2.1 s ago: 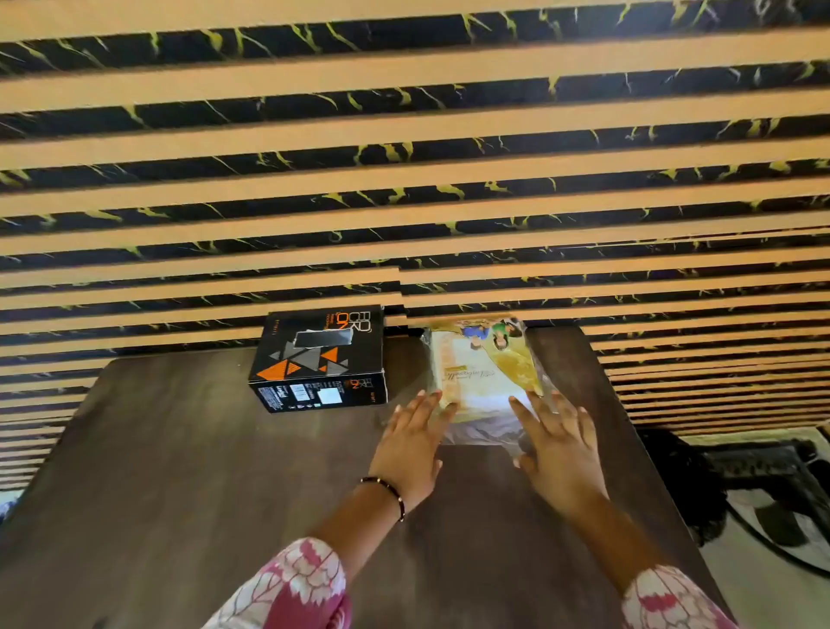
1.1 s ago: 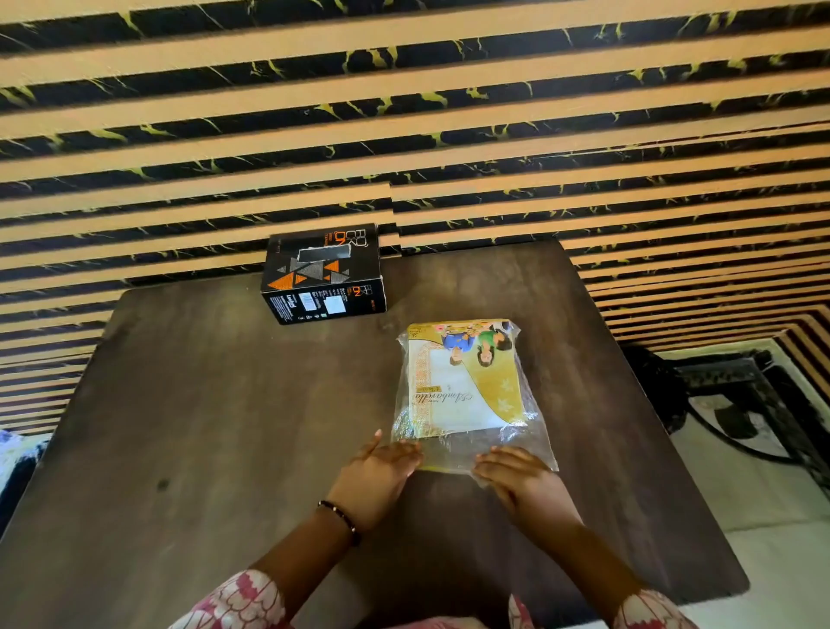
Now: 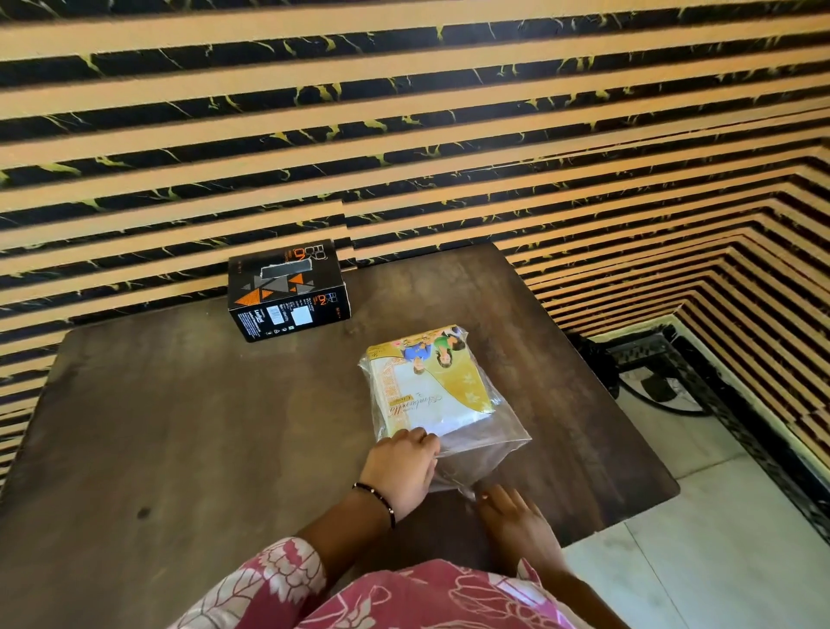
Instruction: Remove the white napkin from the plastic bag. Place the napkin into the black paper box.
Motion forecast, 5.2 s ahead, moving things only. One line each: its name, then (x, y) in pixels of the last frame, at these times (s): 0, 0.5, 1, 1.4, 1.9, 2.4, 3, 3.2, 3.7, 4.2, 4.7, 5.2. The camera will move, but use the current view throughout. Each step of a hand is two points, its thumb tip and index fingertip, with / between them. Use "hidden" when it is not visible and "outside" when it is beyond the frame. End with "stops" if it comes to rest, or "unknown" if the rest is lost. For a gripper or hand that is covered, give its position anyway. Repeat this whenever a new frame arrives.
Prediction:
clear plastic bag with gold print: (437, 402) (437, 397) (435, 388) (431, 389) (431, 397) (450, 451) (379, 459) (368, 458) (355, 450) (354, 453) (295, 482) (210, 504)
stack of white napkins with orange border: (429, 386) (430, 386) (430, 384) (428, 386) (428, 394) (435, 445) (461, 451) (465, 435) (528, 397) stops
left hand: (431, 451)/(433, 447) (433, 435)/(432, 438) (439, 420)/(444, 420) (444, 416)/(448, 418) (468, 432)/(468, 434) (378, 427)/(379, 438) (332, 469)/(323, 410) (360, 505)/(363, 435) (338, 474)/(332, 455) (355, 479)/(345, 429) (298, 520)/(265, 504) (157, 554)/(142, 529)
right hand: (472, 572)/(464, 525) (458, 519)/(451, 506) (442, 444)/(433, 431) (442, 432)/(439, 426) (456, 424)/(445, 422) (473, 454)/(453, 434) (499, 461)/(489, 448) (492, 442)/(486, 430) (540, 432)/(529, 434) (394, 467)/(397, 459) (334, 543)/(317, 464) (202, 581)/(198, 495)

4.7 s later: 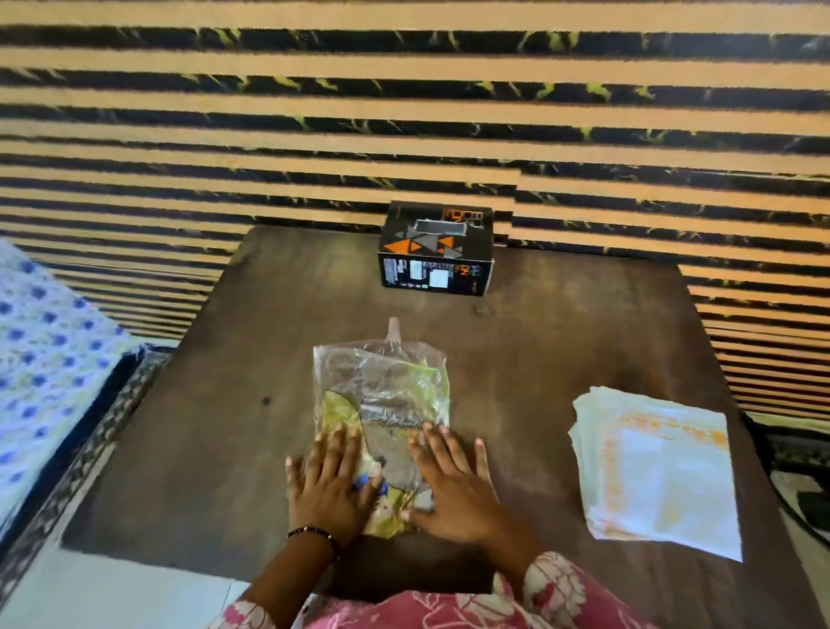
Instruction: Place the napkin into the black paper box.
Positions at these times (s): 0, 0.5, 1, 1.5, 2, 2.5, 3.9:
clear plastic bag with gold print: (380, 428) (312, 413) (295, 410) (248, 396) stops
black paper box with orange triangles: (437, 248) (437, 248) (437, 248) (437, 248) (437, 247) (438, 350) (429, 413)
left hand: (379, 471)/(355, 440) (266, 442)/(260, 414) (250, 422)/(241, 387) (396, 292)/(369, 265) (409, 275)/(392, 253) (388, 369)/(371, 345) (488, 412)/(463, 356)
right hand: (403, 509)/(411, 430) (291, 481)/(308, 409) (330, 419)/(316, 404) (466, 290)/(481, 278) (472, 269)/(487, 251) (517, 388)/(514, 378) (515, 383)/(508, 358)

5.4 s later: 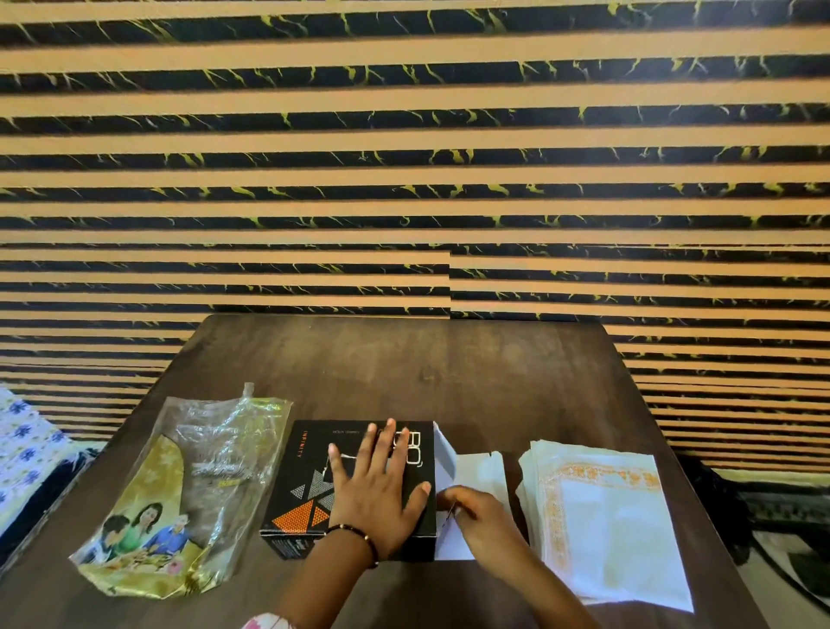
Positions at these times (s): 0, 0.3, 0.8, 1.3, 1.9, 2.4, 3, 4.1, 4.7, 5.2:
stack of white napkins with orange border: (603, 521) (603, 521) (603, 521) (603, 521) (603, 521) (603, 521) (602, 520) (549, 424) (536, 454) (525, 482)
left hand: (424, 478)/(403, 421) (440, 485)/(406, 422) (449, 539)/(413, 431) (447, 536)/(413, 431) (442, 489)/(408, 428) (447, 471)/(427, 420) (448, 472)/(427, 422) (461, 418)/(492, 433) unknown
right hand: (455, 505)/(426, 500) (466, 547)/(448, 553) (441, 503)/(425, 490) (443, 442)/(423, 422) (502, 466)/(502, 434) (529, 611)/(566, 523) (560, 532)/(563, 478) (566, 449)/(585, 433) unknown

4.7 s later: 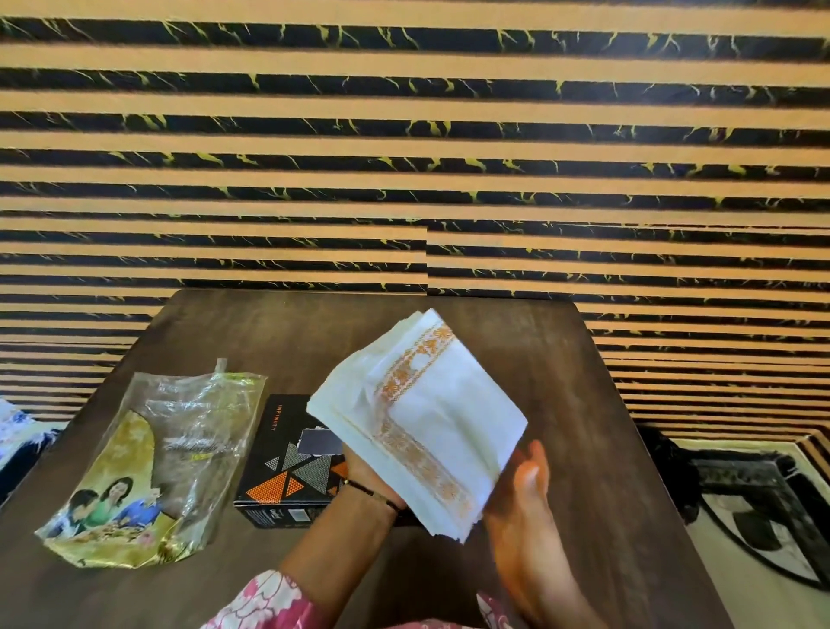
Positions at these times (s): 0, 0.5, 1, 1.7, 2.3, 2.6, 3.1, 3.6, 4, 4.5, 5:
stack of white napkins with orange border: (507, 422) (495, 446) (482, 481) (504, 471) (516, 490) (498, 508) (475, 464) (474, 493) (471, 502) (476, 519) (476, 494)
black paper box with orange triangles: (296, 460) (296, 460) (296, 460) (296, 460) (327, 462) (326, 461) (323, 460) (327, 459) (326, 465) (328, 469) (333, 470)

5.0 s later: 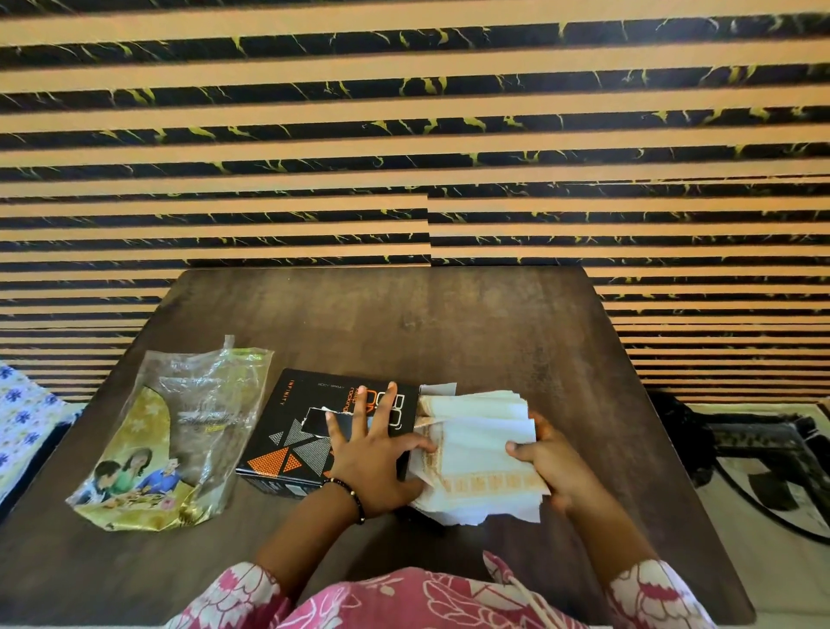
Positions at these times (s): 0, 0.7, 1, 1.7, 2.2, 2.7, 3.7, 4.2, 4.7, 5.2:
stack of white napkins with orange border: (477, 457) (467, 458) (457, 455) (443, 451) (416, 453) (341, 430) (327, 423) stops
left hand: (423, 477)/(434, 439) (431, 452)/(428, 415) (419, 460)/(424, 403) (420, 455)/(423, 402) (422, 460)/(423, 405) (423, 459)/(424, 409) (441, 481)/(398, 397) (419, 449)/(433, 397) (415, 451)/(426, 409) (416, 445)/(412, 393)
right hand: (506, 448)/(500, 412) (486, 456)/(479, 424) (464, 434)/(488, 411) (461, 440)/(467, 425) (439, 453)/(419, 449) (426, 466)/(401, 465) (442, 431)/(453, 386) (445, 469)/(428, 431) (477, 447)/(484, 423) (427, 441)/(459, 405)

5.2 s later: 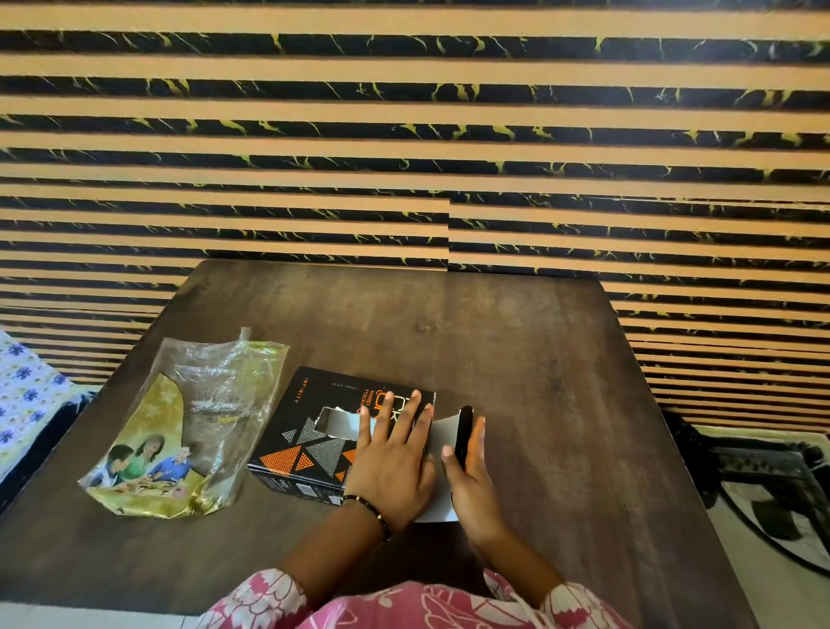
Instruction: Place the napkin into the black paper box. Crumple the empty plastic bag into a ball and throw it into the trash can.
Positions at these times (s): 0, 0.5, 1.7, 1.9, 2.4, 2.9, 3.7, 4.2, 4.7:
clear plastic bag with gold print: (193, 428) (193, 428) (193, 428) (193, 428) (193, 428) (193, 428) (193, 428) (193, 428) (249, 427)
stack of white napkins with orange border: (344, 424) (344, 424) (338, 415) (336, 413) (349, 417) (373, 320) (392, 249) stops
black paper box with orange triangles: (345, 438) (350, 438) (342, 432) (343, 429) (355, 431) (374, 337) (391, 263) stops
left hand: (432, 450)/(429, 398) (431, 439)/(428, 393) (397, 419)/(406, 384) (394, 413)/(411, 386) (330, 437)/(333, 393) (358, 334)/(357, 310) (385, 255)/(377, 235) (348, 301)/(327, 271) (318, 432)/(285, 385)
right hand: (442, 447)/(475, 413) (429, 448)/(432, 415) (392, 485)/(430, 426) (390, 462)/(441, 424) (357, 428)/(392, 407) (381, 325)/(404, 309) (400, 255)/(412, 237) (383, 326)/(394, 298) (367, 477)/(386, 454)

